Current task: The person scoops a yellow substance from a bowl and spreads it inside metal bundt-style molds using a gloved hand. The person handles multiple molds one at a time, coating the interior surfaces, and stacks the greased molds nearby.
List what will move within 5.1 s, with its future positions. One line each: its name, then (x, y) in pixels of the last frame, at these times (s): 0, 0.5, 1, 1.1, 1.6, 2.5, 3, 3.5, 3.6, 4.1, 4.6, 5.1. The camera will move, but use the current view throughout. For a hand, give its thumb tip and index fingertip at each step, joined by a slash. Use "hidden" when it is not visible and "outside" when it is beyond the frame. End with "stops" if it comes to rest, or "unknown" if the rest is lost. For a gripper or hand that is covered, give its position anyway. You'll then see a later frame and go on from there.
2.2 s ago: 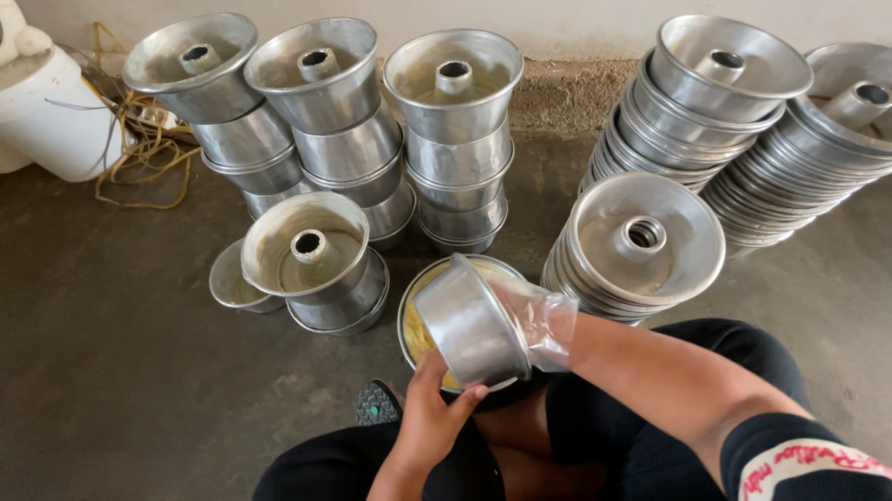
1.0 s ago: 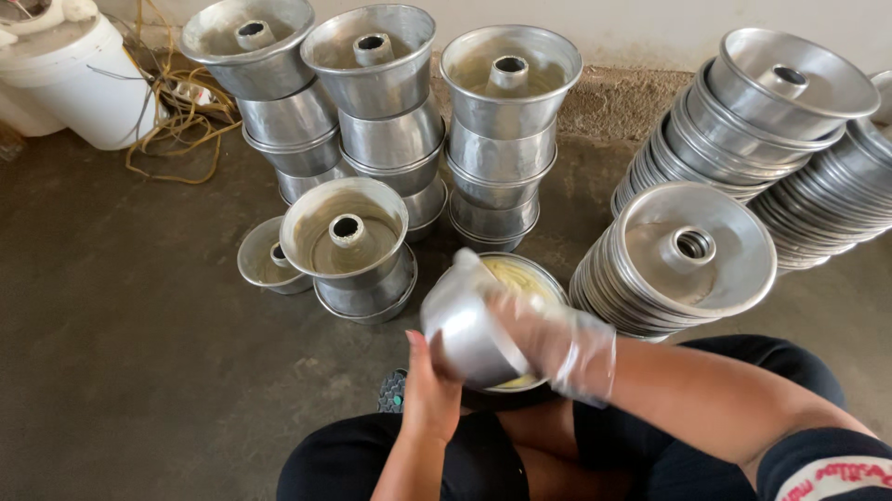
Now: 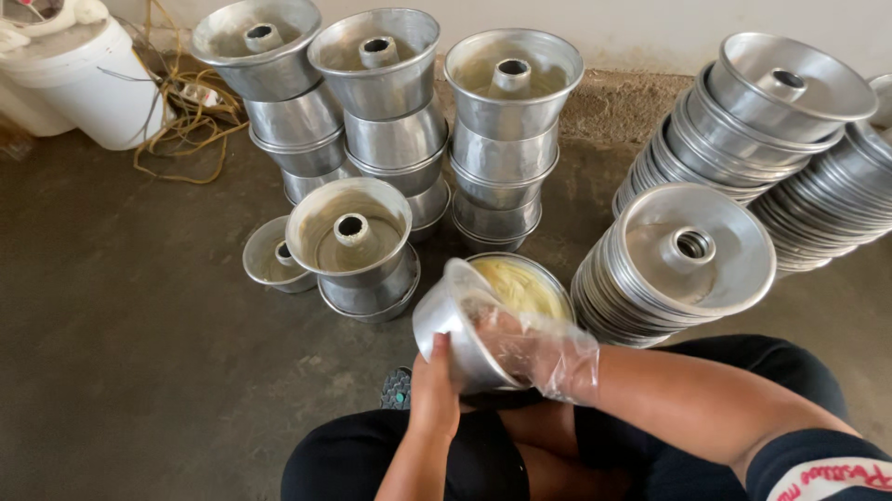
aluminum bundt mold: (466, 328) (487, 328) (485, 317) (486, 317) (494, 312) (262, 397) (227, 428) (175, 468) (172, 471) outside outside outside
left hand: (442, 333)/(458, 325) (465, 330)/(487, 323) (500, 359)/(484, 336) (501, 360)/(483, 330) (507, 369)/(482, 339) (260, 436)/(273, 393) (225, 472)/(240, 424) outside/(180, 467) outside/(163, 475) outside outside outside
right hand: (473, 316)/(454, 320) (494, 303)/(471, 308) (499, 283)/(478, 295) (502, 284)/(482, 290) (477, 284)/(464, 281) (287, 386)/(267, 375) (232, 399)/(213, 398) (218, 418)/(208, 422) (208, 463)/(195, 468) outside (132, 478)/outside outside

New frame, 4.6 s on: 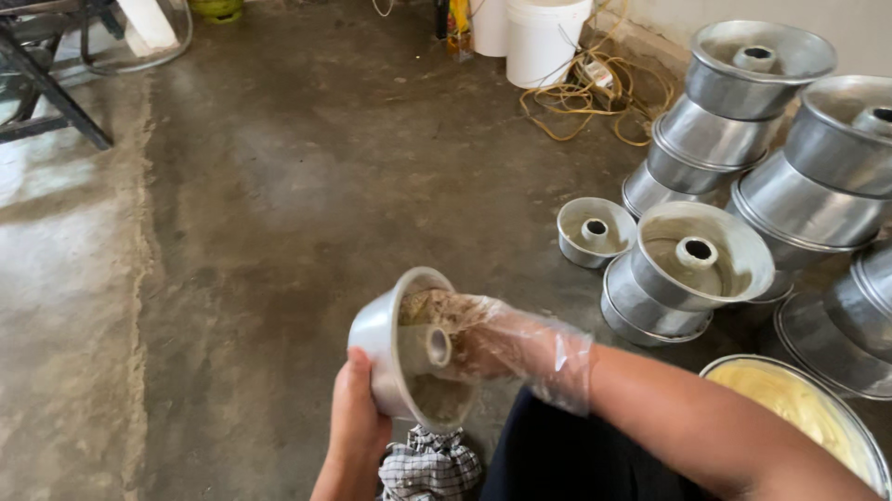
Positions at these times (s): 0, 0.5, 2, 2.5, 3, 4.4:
aluminum bundt mold: (411, 349) (357, 344) (416, 330) (432, 339) (449, 350) (503, 275)
left hand: (352, 349)/(387, 334) (342, 369)/(345, 354) (422, 373)/(417, 345) (383, 361)/(417, 335) (486, 424)/(445, 369) (434, 263)/(471, 256)
right hand: (445, 303)/(421, 306) (414, 400)/(408, 385) (449, 365)/(434, 348) (443, 347)/(431, 326) (480, 370)/(468, 354) (539, 320)/(539, 309)

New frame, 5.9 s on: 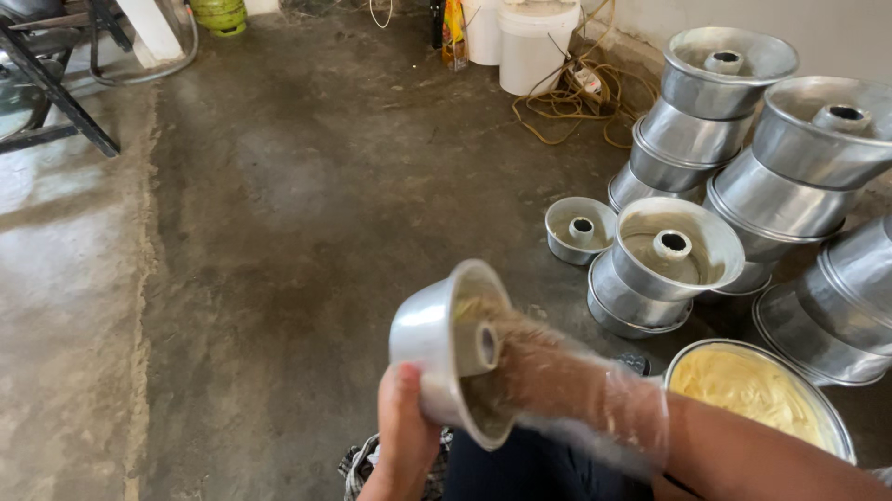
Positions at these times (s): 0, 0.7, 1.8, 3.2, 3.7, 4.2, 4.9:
aluminum bundt mold: (449, 352) (390, 399) (397, 406) (375, 446) (380, 432) (397, 411) (450, 357)
left hand: (397, 369)/(433, 348) (340, 412)/(376, 389) (398, 464)/(391, 414) (314, 457)/(357, 435) (375, 474)/(374, 434) (409, 476)/(398, 427) (413, 364)/(449, 346)
right hand: (489, 372)/(489, 372) (370, 422)/(371, 420) (392, 377)/(374, 394) (348, 436)/(340, 445) (359, 424)/(342, 435) (383, 370)/(365, 397) (489, 336)/(471, 319)

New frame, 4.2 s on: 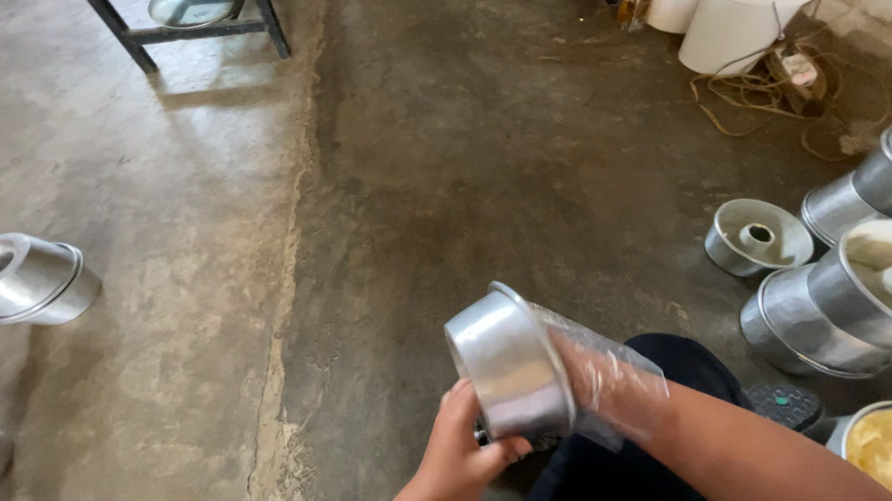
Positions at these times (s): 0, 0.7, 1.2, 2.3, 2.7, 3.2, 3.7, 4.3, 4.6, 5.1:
aluminum bundt mold: (509, 365) (621, 327) (857, 369) outside outside outside outside outside outside (758, 186)
left hand: (517, 429)/(503, 379) (554, 324)/(581, 315) (736, 340)/(761, 348) outside outside/(888, 461) (792, 359)/(822, 384) (811, 393)/(813, 393) outside (794, 245)/(794, 179) (693, 232)/(711, 193)
right hand: (508, 321)/(477, 342) (633, 316)/(605, 294) (771, 363)/(754, 327) outside outside outside (883, 480)/(840, 459) outside outside outside

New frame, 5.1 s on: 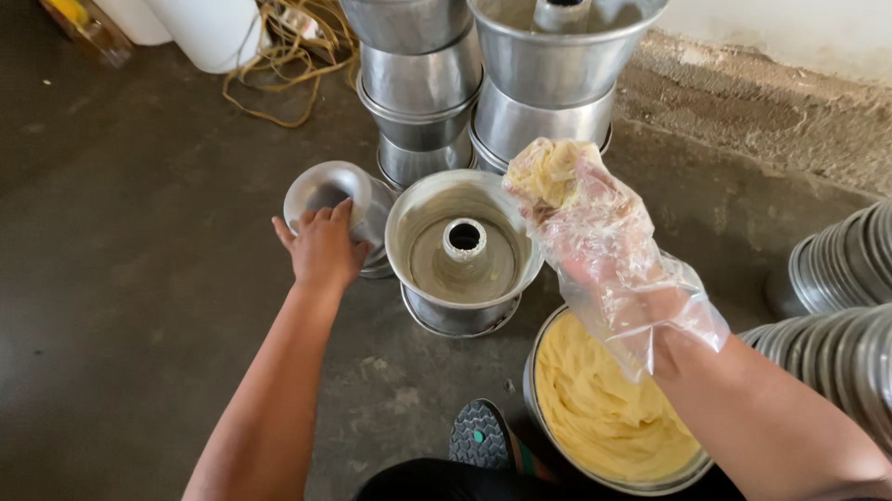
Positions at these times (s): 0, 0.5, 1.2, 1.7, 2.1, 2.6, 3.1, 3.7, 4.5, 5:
aluminum bundt mold: (339, 209) (351, 207) (360, 215) stops
short stack of bundt molds: (463, 255) (463, 255) (463, 255) (463, 255) (463, 255) (460, 259) (414, 331) (258, 429) outside outside
left hand: (367, 250)/(347, 200) (380, 242)/(368, 198) (373, 244)/(364, 205) (408, 316)/(410, 315) (415, 316)/(422, 320) (417, 321)/(422, 318) (385, 352)/(394, 342) (304, 435)/(313, 419) outside/(239, 498) outside
right hand: (573, 167)/(549, 154) (591, 152)/(554, 144) (610, 181)/(572, 171) (611, 230)/(574, 220) (609, 237)/(579, 222) (592, 226)/(558, 206) (520, 247)/(485, 241) (391, 319)/(355, 308) (165, 431)/(150, 444) outside

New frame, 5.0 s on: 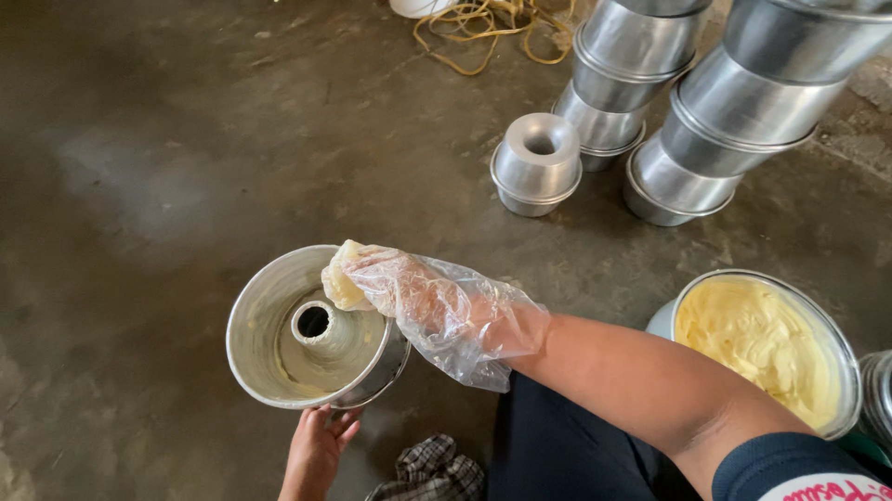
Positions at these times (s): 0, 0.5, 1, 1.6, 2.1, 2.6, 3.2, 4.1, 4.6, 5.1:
short stack of bundt molds: (318, 331) (263, 371) (217, 427) (194, 454) (228, 436) hidden hidden hidden hidden hidden
tall stack of bundt molds: (750, 100) (750, 100) (750, 100) (750, 100) (750, 100) (750, 100) (678, 122) (669, 131) (707, 132) (666, 170)
left hand: (325, 409)/(329, 392) (302, 434)/(307, 415) (275, 480)/(279, 458) (277, 485)/(274, 469) (397, 394)/(399, 385) (600, 239)/(600, 233) (599, 222)/(597, 225) (586, 226)/(583, 227) (561, 250)/(564, 252) (531, 276)/(534, 275)
right hand: (356, 299)/(342, 290) (298, 321)/(285, 321) (232, 382)/(216, 384) (214, 400)/(193, 405) (440, 256)/(402, 254) (776, 161)/(740, 149) (883, 116)/(859, 99) outside outside (822, 90)/(796, 26)

